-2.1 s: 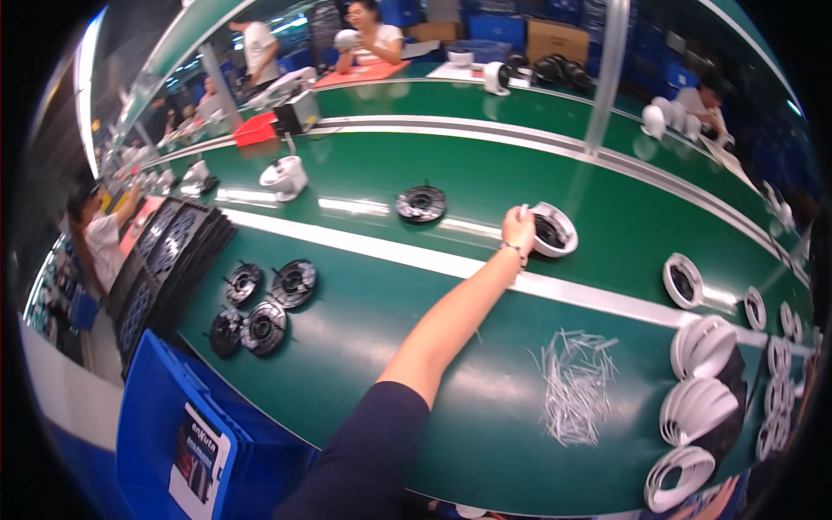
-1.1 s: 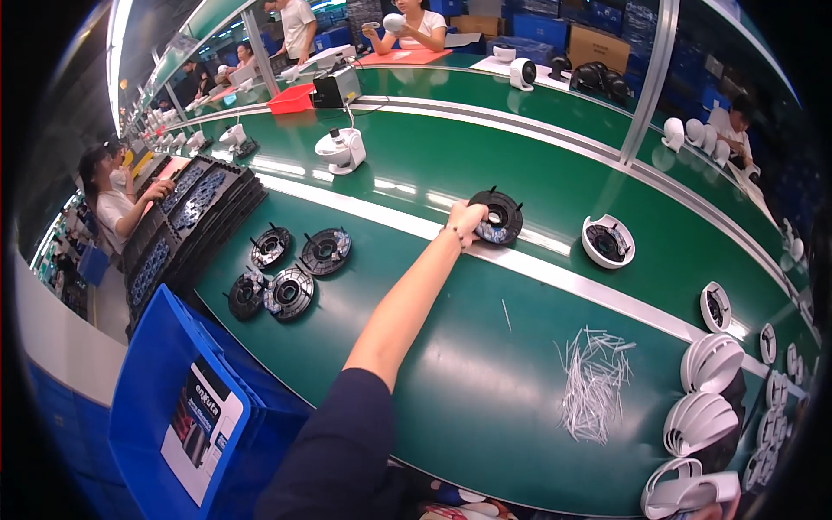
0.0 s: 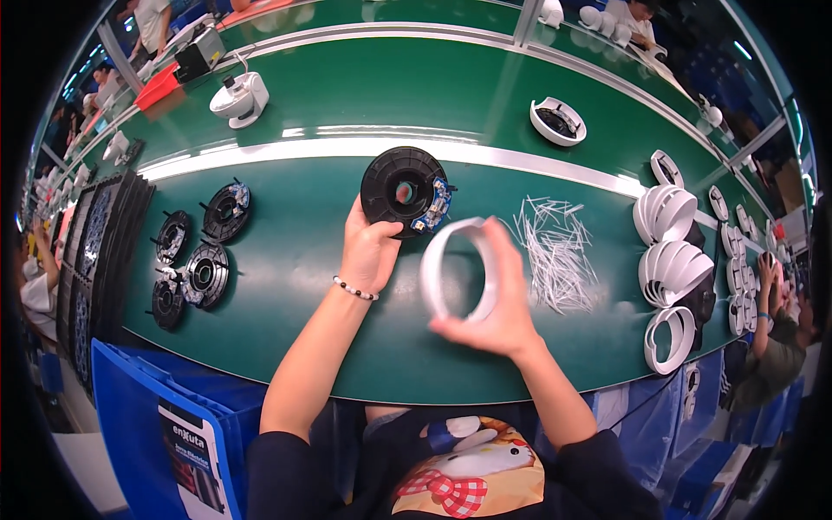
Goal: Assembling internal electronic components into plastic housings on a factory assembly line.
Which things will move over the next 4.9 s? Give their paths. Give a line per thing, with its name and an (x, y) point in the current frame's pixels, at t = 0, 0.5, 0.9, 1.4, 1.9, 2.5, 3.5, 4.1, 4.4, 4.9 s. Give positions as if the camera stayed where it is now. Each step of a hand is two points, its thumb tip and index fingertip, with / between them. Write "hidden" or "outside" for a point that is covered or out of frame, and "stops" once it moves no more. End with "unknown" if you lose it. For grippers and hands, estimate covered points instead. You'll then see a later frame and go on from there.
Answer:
black disc with circuit board: (406, 192) (454, 252) (455, 252) (444, 255) (459, 236) (480, 101) (558, 123) stops
white plastic housing ring: (460, 274) (449, 248) (458, 250) (444, 253) (460, 232) (472, 99) (558, 122) stops
black disc with circuit board: (226, 211) (226, 211) (226, 211) (226, 211) (226, 211) hidden (227, 214) (291, 211) (355, 185) (392, 210)
white plastic housing ring: (671, 338) (671, 338) (671, 338) (671, 338) (671, 338) (671, 338) (540, 304) (441, 328) (441, 310) (434, 297)
left hand: (399, 228)/(392, 177) (395, 203)/(460, 214) (403, 210)/(456, 212) (381, 207)/(460, 215) (414, 219)/(455, 203) (397, 84)/(402, 87) (223, 217)/(207, 187) (288, 180)/(285, 181) (334, 149)/(331, 146) (369, 176)/(369, 176)
right hand: (439, 320)/(493, 226) (427, 302)/(483, 200) (432, 308)/(496, 195) (422, 305)/(475, 202) (412, 282)/(496, 200) (690, 341)/(707, 325) (582, 309)/(588, 258) (436, 387)/(440, 284) (440, 356)/(445, 262) (428, 344)/(449, 246)

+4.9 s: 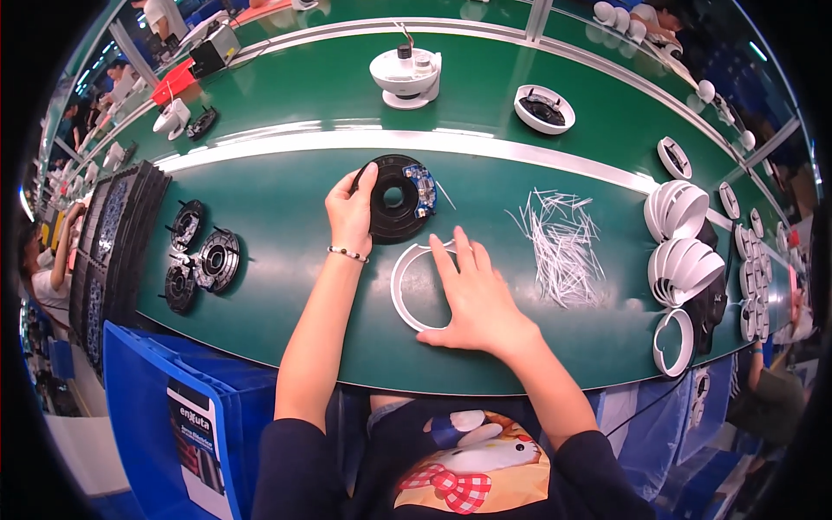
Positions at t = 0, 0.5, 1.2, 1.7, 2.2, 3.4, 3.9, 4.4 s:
black disc with circuit board: (393, 199) (396, 203) (464, 236) (461, 234) (458, 239) (454, 92) (487, 89) (487, 89)
white plastic housing ring: (433, 286) (459, 225) (462, 233) (451, 242) (449, 246) (452, 90) (487, 87) (487, 87)
white plastic housing ring: (672, 342) (672, 342) (672, 342) (672, 342) (672, 342) (672, 342) (670, 356) (708, 321)
left hand: (373, 167)/(374, 168) (379, 175)/(389, 172) (407, 197)/(455, 202) (413, 197)/(462, 208) (399, 197)/(459, 216) (402, 71)/(416, 77) (394, 128)/(376, 109) (254, 255)/(222, 246)
right hand: (426, 333)/(449, 236) (434, 272)/(502, 170) (435, 295)/(491, 182) (430, 300)/(468, 192) (436, 303)/(467, 198) (683, 362)/(709, 347) (687, 348)/(695, 342) (712, 341)/(738, 319)

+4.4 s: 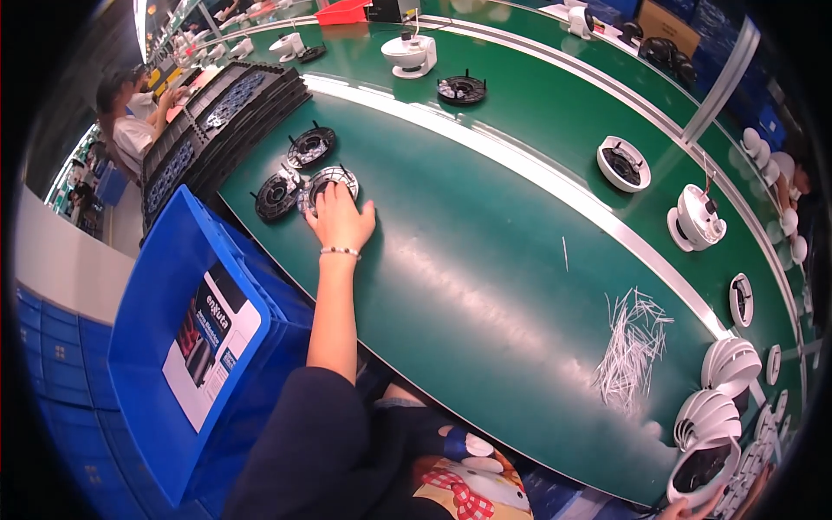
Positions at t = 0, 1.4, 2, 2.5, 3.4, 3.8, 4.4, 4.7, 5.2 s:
black disc with circuit board: (330, 191) (582, 239) (585, 292) (572, 294) (719, 292) (716, 208) (724, 248) stops
white plastic housing ring: (703, 472) (618, 283) (591, 293) (577, 295) (707, 280) (711, 206) (724, 247) stops
black disc with circuit board: (462, 88) (462, 88) (462, 88) (462, 88) (462, 88) (462, 88) (594, 153) (527, 193) (520, 202)
white plastic housing ring: hidden hidden hidden hidden (737, 431) (713, 420) (613, 442) (530, 352) (524, 343)
left hand: (368, 206)/(341, 183) (555, 239)/(555, 211) (544, 238)/(579, 266) (537, 241)/(577, 268) (596, 179)/(608, 190) (632, 160)/(627, 153) (586, 145)/(580, 128) (522, 186)/(524, 175) (501, 199)/(511, 188)
right hand: (696, 491)/(725, 483) (596, 291)/(650, 271) (536, 322)/(623, 271) (516, 326)/(602, 273) (642, 378)/(683, 363) (723, 428)/(736, 410) (646, 431)/(656, 422) (558, 351)/(564, 336) (489, 373)/(547, 294)

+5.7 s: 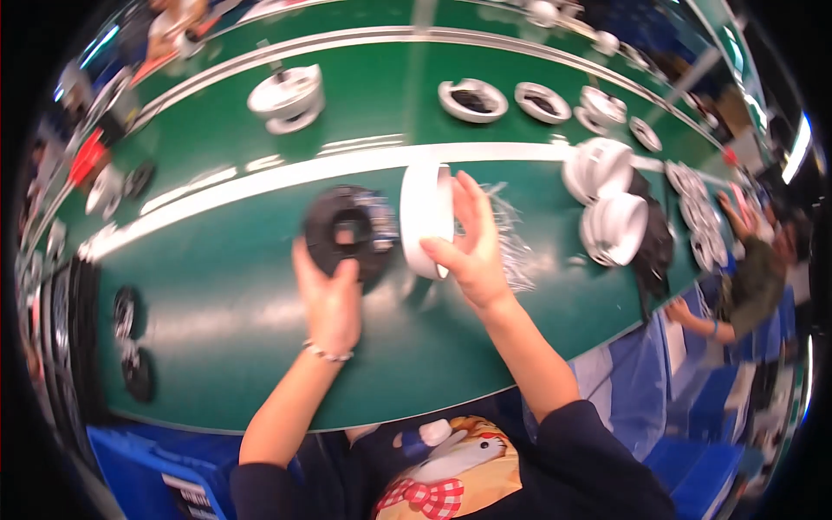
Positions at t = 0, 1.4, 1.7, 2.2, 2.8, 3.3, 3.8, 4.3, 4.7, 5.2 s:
black disc with circuit board: (350, 235) (333, 265) (315, 260) (234, 139) (350, 134) stops
white plastic housing ring: (428, 220) (336, 264) (318, 255) (229, 138) (350, 133) stops
black disc with circuit board: (139, 179) (139, 179) (139, 179) (139, 179) (194, 152) (196, 185) (323, 255) (361, 311) (341, 316) (244, 255)
white plastic housing ring: hidden hidden hidden (621, 232) (621, 232) (621, 232) (657, 237) (439, 347) (434, 342) (390, 308)
left hand: (353, 257)/(322, 227) (315, 256)/(351, 226) (307, 224)/(336, 210) (247, 137)/(242, 144) (177, 166)/(163, 170) (171, 193)/(177, 195) (323, 297)/(279, 269) (361, 247)/(347, 221) (360, 272)/(353, 251) (281, 219)/(255, 203)
right hand: (417, 243)/(458, 175) (335, 314)/(374, 206) (352, 304)/(389, 214) (602, 264)/(635, 242) (637, 260)/(651, 241) (659, 244)/(665, 223) (690, 223)/(688, 209) (465, 308)/(461, 300) (443, 303)/(441, 295) (408, 289)/(421, 234)

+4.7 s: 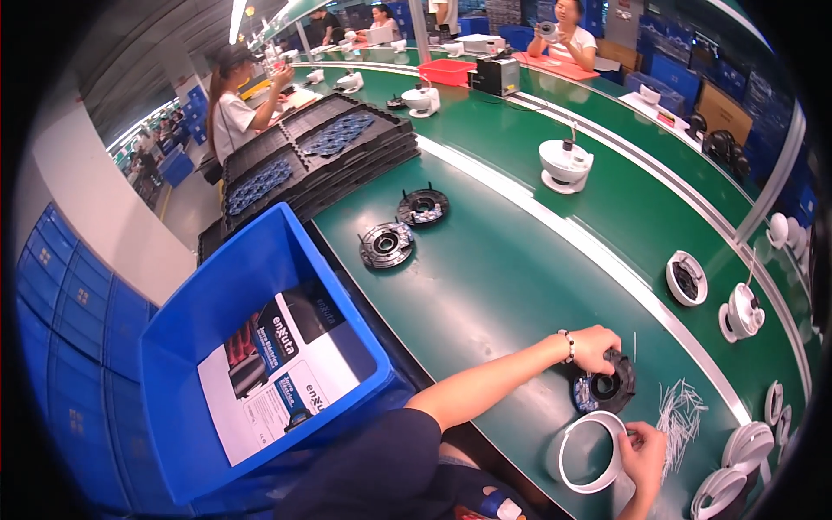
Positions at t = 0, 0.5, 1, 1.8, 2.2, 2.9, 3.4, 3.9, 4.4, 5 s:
black disc with circuit board: (603, 383) (599, 295) (587, 330) (581, 339) (575, 342) (569, 342) (554, 349) (672, 376) (669, 376) (681, 396)
white plastic housing ring: (591, 451) (598, 408) (600, 390) (593, 387) (591, 390) (587, 390) (579, 399) (671, 372) (662, 372) (664, 388)
left hand: (608, 371)/(613, 355) (594, 290)/(589, 263) (591, 310)/(586, 277) (591, 312)/(583, 286) (585, 314)/(570, 268) (585, 298)/(575, 277) (558, 302)/(558, 289) (624, 377)/(648, 322) (621, 321)/(646, 342) (607, 309)/(639, 349)
right hand: (623, 435)/(626, 430) (622, 407)/(658, 385) (574, 405)/(632, 354) (573, 395)/(630, 351) (573, 393)/(628, 348) (571, 391)/(626, 346) (562, 403)/(624, 350) (643, 363)/(694, 356) (603, 383)/(676, 354) (584, 393)/(656, 346)

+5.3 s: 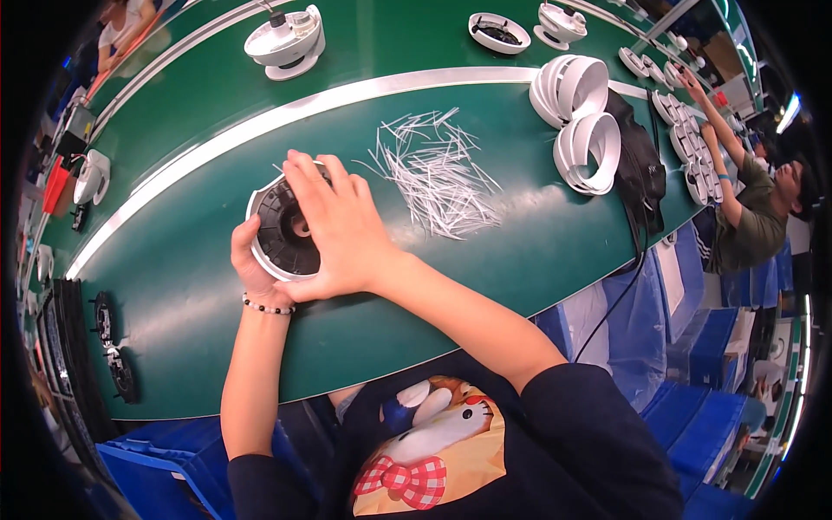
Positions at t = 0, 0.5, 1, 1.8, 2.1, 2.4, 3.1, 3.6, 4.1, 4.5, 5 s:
black disc with circuit board: (294, 226) (273, 226) (204, 127) (330, 51) stops
white plastic housing ring: (294, 222) (280, 217) (205, 125) (330, 50) stops
black disc with circuit board: (81, 216) (81, 216) (81, 216) (81, 216) (81, 216) (81, 216) (81, 216) (81, 216) (137, 177) (126, 179) (130, 207)
left hand: (246, 215)/(289, 181) (230, 194)/(267, 179) (168, 132)/(184, 124) (238, 113)/(216, 101) (274, 145)/(252, 122) (314, 168)/(298, 138) (392, 213)/(397, 204) (330, 196)/(338, 185) (119, 184)/(106, 182) (134, 170)/(128, 158) (142, 218)/(133, 211)
right hand: (292, 284)/(293, 164) (296, 267)/(275, 194) (498, 231)/(506, 230) (503, 209)/(513, 206) (502, 204)/(511, 197) (503, 203)/(509, 188) (417, 214)/(416, 212) (483, 184)/(481, 183) (496, 182)/(490, 171) (508, 172)/(505, 157) (600, 132)/(600, 109)

